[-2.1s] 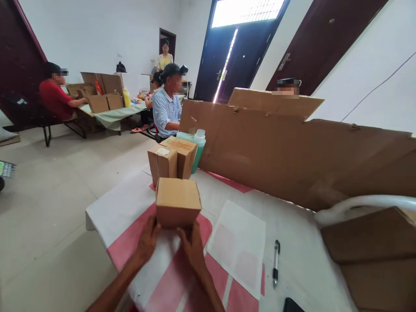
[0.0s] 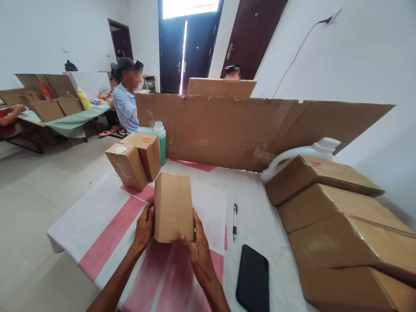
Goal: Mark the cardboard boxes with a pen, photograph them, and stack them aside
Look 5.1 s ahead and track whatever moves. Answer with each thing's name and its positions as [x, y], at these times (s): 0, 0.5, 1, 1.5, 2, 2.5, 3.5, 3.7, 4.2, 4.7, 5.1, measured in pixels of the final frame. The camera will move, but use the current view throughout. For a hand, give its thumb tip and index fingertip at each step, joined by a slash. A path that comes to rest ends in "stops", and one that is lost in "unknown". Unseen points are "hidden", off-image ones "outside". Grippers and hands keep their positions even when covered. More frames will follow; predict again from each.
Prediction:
cardboard box with torn corner: [174, 208] [180, 208] [180, 209] [189, 219] [189, 217] [188, 216] [177, 235] [178, 226] [191, 249] [204, 251] [209, 244]
left hand: [154, 207]/[157, 207] [157, 226]/[161, 220] [159, 200]/[159, 196] [159, 213]/[157, 205] [160, 197]/[165, 192] [156, 201]/[165, 202] [175, 213]/[177, 195] [177, 214]/[173, 190] [195, 222]/[197, 207] [188, 217]/[189, 209] [194, 208]/[194, 203]

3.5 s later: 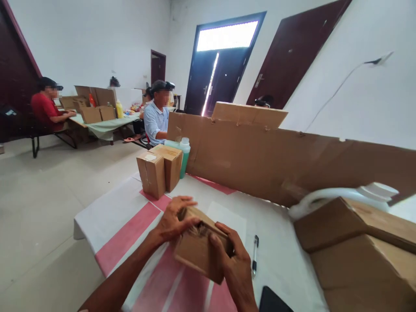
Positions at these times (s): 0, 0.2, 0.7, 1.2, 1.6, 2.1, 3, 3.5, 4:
cardboard box with torn corner: [202, 244] [201, 236] [211, 261] [206, 259] [212, 256] [213, 260] stops
black and clear pen: [255, 255] [255, 255] [255, 255] [255, 255] [255, 255] [261, 248] [289, 263] [299, 262] [252, 252]
left hand: [199, 224]/[200, 208] [200, 225]/[197, 201] [218, 237]/[220, 223] [210, 231]/[212, 224] [217, 223]/[216, 219] [218, 222]/[221, 227] [222, 222]/[220, 232] stops
right hand: [213, 234]/[214, 225] [217, 234]/[220, 231] [235, 247]/[230, 246] [227, 245]/[222, 231] [268, 286]/[261, 287] [254, 257]/[257, 266] [239, 239]/[235, 239] [243, 247]/[241, 252] [244, 269]/[243, 277]

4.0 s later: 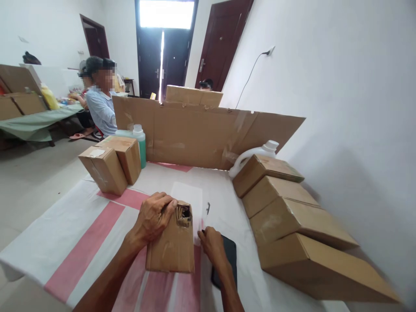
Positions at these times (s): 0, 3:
cardboard box with torn corner: [172, 239] [171, 229]
black smartphone: [227, 263] [224, 250]
left hand: [175, 201]/[174, 211] [175, 193]/[175, 202]
right hand: [202, 231]/[202, 237] [244, 233]/[203, 227]

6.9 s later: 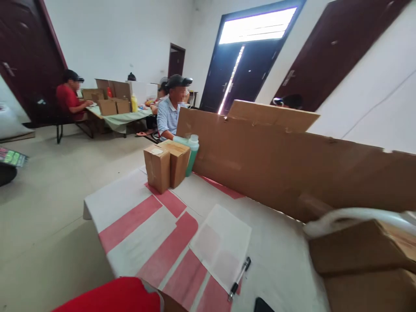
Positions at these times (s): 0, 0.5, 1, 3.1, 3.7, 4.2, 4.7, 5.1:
narrow cardboard box with white label and scorched hole: [157, 168] [157, 168] [199, 209] [204, 238] [196, 286] [196, 288] [203, 300] [197, 305]
black and clear pen: [239, 278] [239, 278] [239, 278] [239, 278] [239, 278] [239, 278] [245, 267] [288, 293]

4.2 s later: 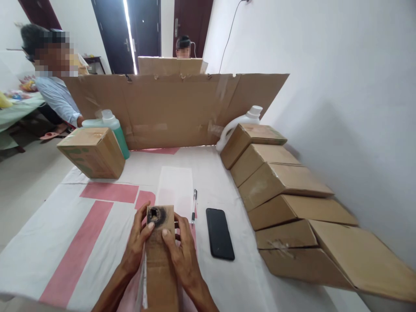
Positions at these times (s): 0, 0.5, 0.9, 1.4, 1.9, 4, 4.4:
narrow cardboard box with white label and scorched hole: [161, 258] [168, 263] [165, 273] [162, 265] [161, 260] [157, 262] [162, 251]
black and clear pen: [194, 207] [195, 202] [208, 211] [205, 188] [192, 203] stops
black smartphone: [220, 233] [220, 233] [220, 233] [220, 233] [217, 225] [177, 258] [195, 246]
left hand: [150, 220]/[149, 203] [167, 235]/[162, 207] [169, 238]/[163, 208] [162, 234]/[157, 206] [158, 232]/[152, 204] [163, 246]/[160, 206] [165, 239]/[156, 206]
right hand: [165, 231]/[168, 214] [189, 211]/[195, 215] [195, 214]/[195, 215] [196, 199]/[195, 206] [203, 225]/[210, 221] [194, 236]/[162, 241] [216, 227]/[181, 228]

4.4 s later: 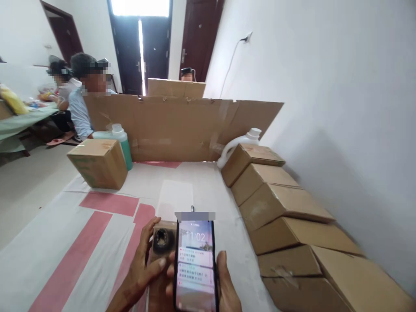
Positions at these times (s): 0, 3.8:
cardboard box with green print: [99, 163] [127, 190]
black smartphone: [196, 263] [208, 227]
left hand: [164, 256]/[157, 219] [136, 233]/[121, 216]
right hand: [216, 245]/[182, 245] [153, 186]/[147, 185]

